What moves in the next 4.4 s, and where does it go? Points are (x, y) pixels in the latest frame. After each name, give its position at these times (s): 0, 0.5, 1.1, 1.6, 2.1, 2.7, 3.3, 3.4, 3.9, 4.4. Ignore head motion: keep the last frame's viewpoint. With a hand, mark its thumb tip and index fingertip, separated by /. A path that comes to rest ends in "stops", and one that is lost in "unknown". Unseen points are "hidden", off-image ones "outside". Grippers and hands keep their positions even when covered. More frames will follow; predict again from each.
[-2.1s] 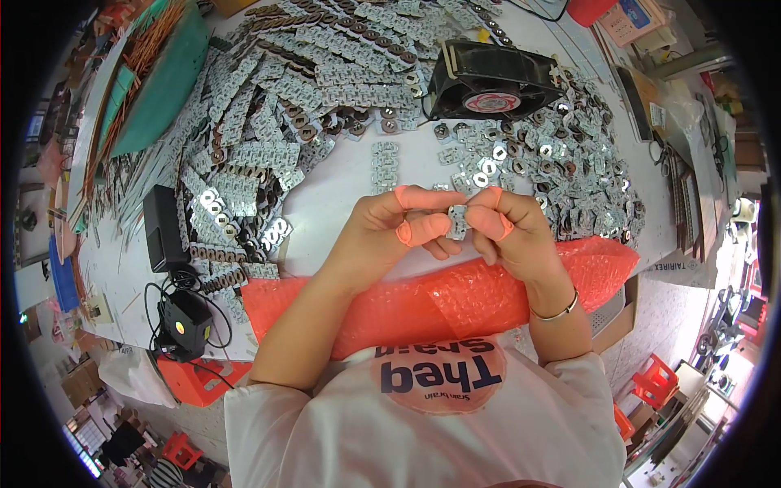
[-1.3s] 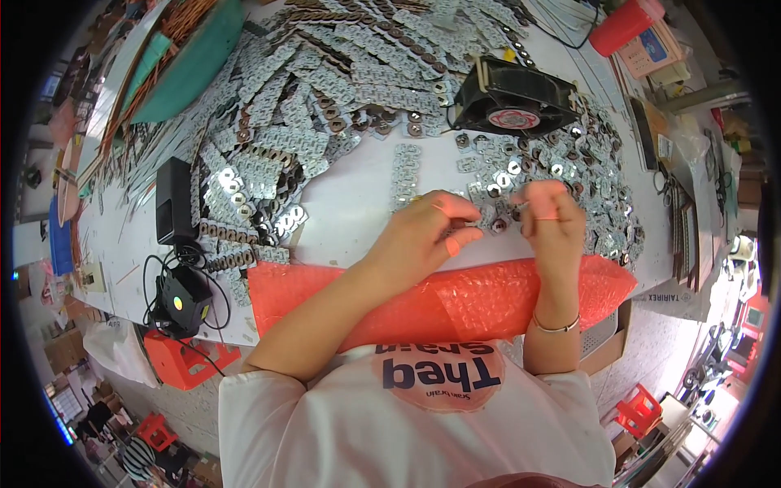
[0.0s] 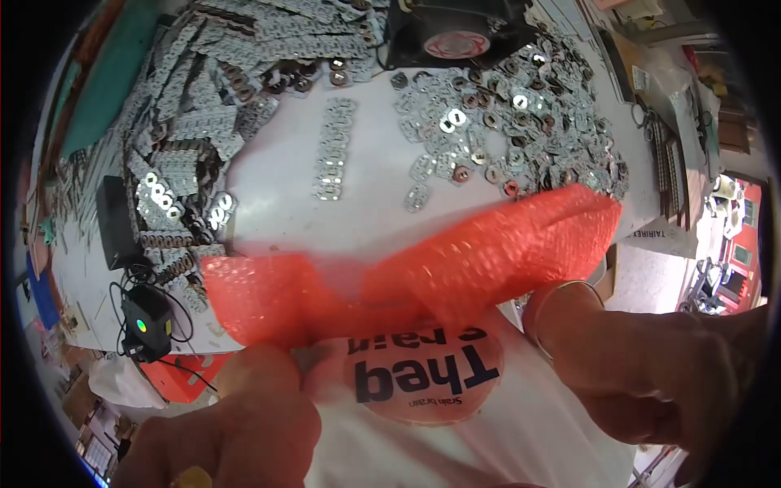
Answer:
strip of linked silver metal plates: (334, 149) (334, 149) (344, 127) (351, 126) (376, 130) (368, 177) (367, 193) (370, 174) (387, 156) (396, 142)

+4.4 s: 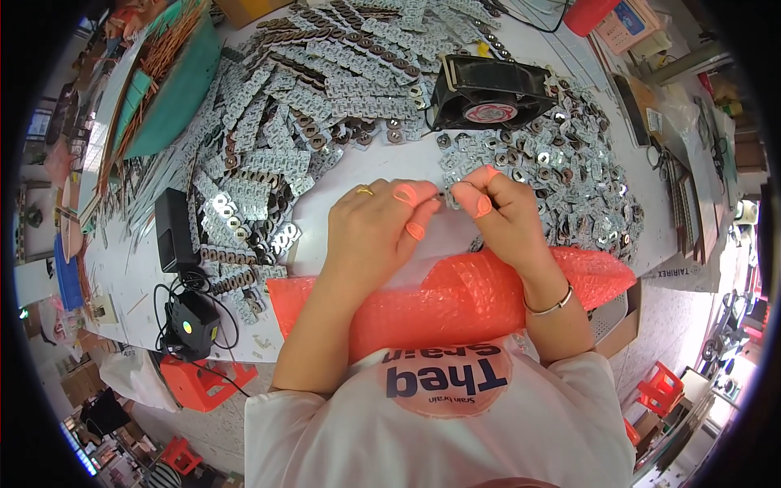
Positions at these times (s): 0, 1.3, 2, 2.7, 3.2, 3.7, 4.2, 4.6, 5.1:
strip of linked silver metal plates: (441, 195) (420, 213) (417, 216) (435, 206) (428, 203) (429, 222) (429, 204) (466, 215) (433, 203)
left hand: (423, 205)/(424, 193) (432, 221)/(426, 205) (439, 221)/(433, 204) (437, 210)/(439, 198) (427, 211)/(430, 194) (438, 225)/(438, 207) (435, 213)/(436, 196) (453, 229)/(461, 214) (432, 209)/(435, 189)
right hand: (463, 186)/(467, 197) (476, 200)/(476, 204) (473, 193)/(467, 203) (466, 192)/(467, 205) (474, 196)/(469, 196) (464, 215)/(462, 225) (463, 202)/(465, 214) (476, 184)/(472, 198) (475, 203)/(470, 202)

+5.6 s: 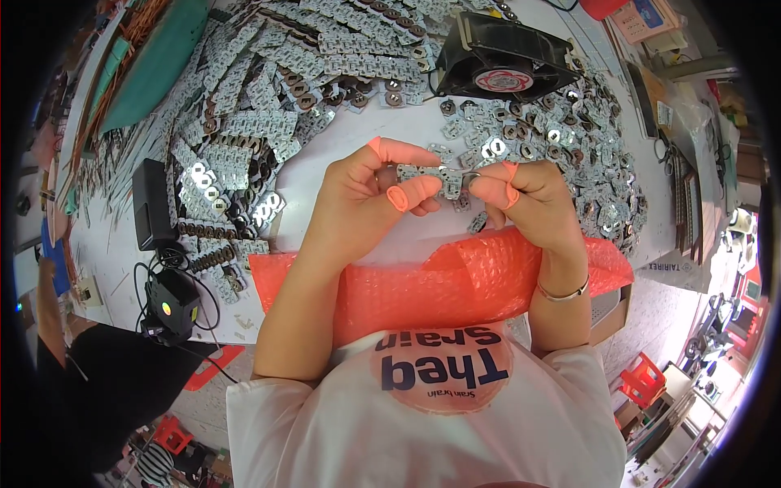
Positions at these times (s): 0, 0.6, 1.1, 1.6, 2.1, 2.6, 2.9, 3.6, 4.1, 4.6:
strip of linked silver metal plates: (433, 178) (438, 190) (457, 177) (453, 181) (448, 177) (458, 175) (455, 174) (448, 178) (459, 193) (469, 172)
left hand: (435, 184)/(429, 161) (434, 188)/(429, 169) (437, 184)/(445, 164) (444, 190)/(448, 173) (439, 181)/(436, 158) (445, 187)/(441, 163) (436, 184)/(439, 163) (434, 183)/(437, 162) (442, 194)/(451, 175) (459, 197)/(451, 167)
right hand: (478, 185)/(476, 194) (461, 192)/(458, 192) (478, 172)/(476, 186) (482, 165)/(476, 175) (472, 187)/(462, 189) (482, 166)/(476, 177) (476, 171)/(472, 181) (485, 173)/(482, 175) (474, 179)/(468, 191) (482, 161)/(477, 173)

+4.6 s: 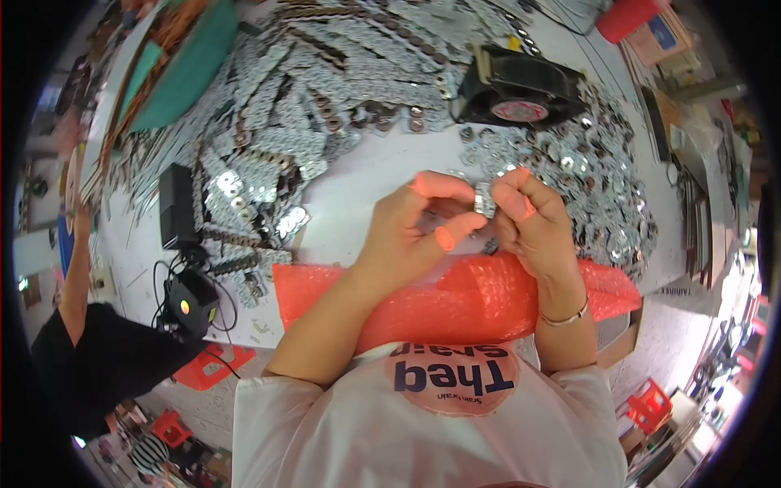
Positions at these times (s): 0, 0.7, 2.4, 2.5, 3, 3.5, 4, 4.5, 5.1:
strip of linked silver metal plates: (484, 199) (430, 208) hidden hidden hidden hidden hidden hidden hidden
strip of linked silver metal plates: hidden hidden (455, 212) (453, 202) (467, 213) (470, 208) (455, 207) (451, 200) (446, 199)
left hand: (473, 222)/(467, 194) (306, 151)/(304, 125) (452, 231)/(454, 206) (452, 229)/(453, 205) (463, 226)/(453, 208) (467, 232)/(459, 223) (449, 221)/(450, 204) (443, 211)/(441, 194) (446, 209)/(444, 188)
right hand: (497, 188)/(492, 200) (465, 208)/(462, 216) (484, 197)/(483, 204) (484, 194)/(483, 202) (486, 198)/(483, 199) (494, 199)/(498, 212) (487, 194)/(486, 202) (494, 190)/(483, 203) (489, 193)/(483, 203)

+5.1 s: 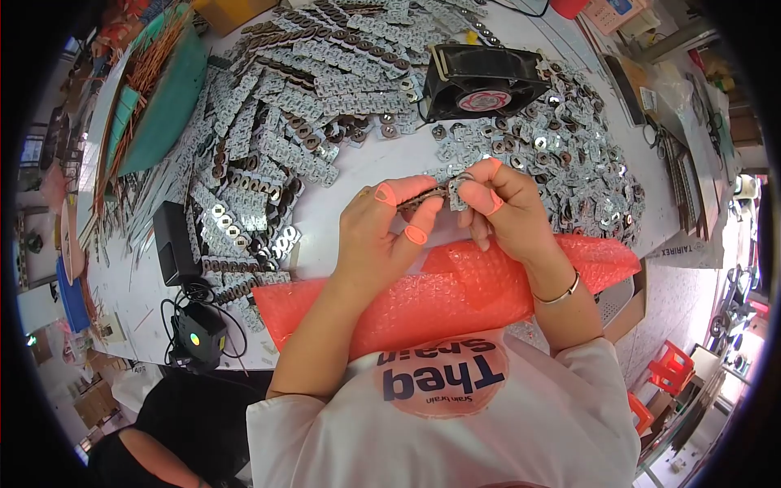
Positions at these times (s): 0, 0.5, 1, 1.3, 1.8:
strip of linked silver metal plates: (427, 196) (427, 194) (473, 272) stops
left hand: (429, 206)/(423, 186) (437, 209)/(433, 182) (472, 281)/(496, 260) (467, 273)/(487, 258) (459, 273)/(490, 264)
right hand: (467, 184)/(464, 194) (463, 180)/(460, 188) (696, 295)/(667, 296) unknown

